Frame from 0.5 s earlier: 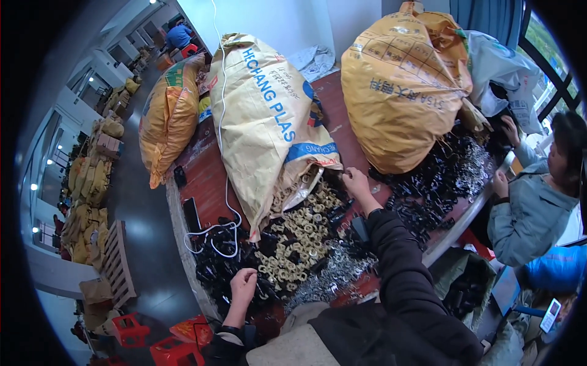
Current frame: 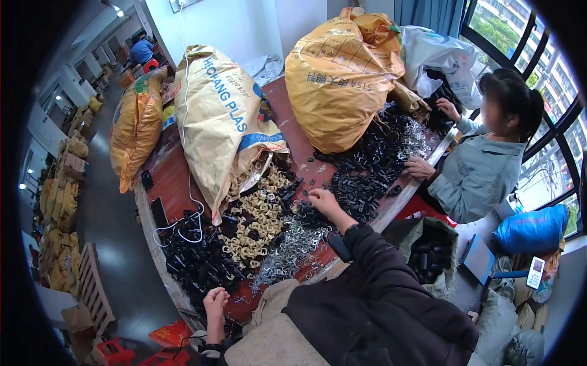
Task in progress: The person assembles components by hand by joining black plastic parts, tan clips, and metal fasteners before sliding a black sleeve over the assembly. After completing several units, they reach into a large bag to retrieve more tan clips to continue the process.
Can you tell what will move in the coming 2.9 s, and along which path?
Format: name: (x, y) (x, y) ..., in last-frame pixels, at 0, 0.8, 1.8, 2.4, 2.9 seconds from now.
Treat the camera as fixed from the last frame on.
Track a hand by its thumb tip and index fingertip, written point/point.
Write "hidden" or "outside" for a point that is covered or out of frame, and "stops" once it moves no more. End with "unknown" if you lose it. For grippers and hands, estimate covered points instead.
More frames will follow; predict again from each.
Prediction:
tan paper sack with red print: hidden (241, 361) outside outside outside
left hand: (222, 291)/(223, 289) (242, 329)/(244, 326) outside outside outside
right hand: (309, 197)/(309, 194) (312, 264)/(303, 257) (279, 305)/(265, 305) (272, 321)/(254, 325) (273, 321)/(253, 321)

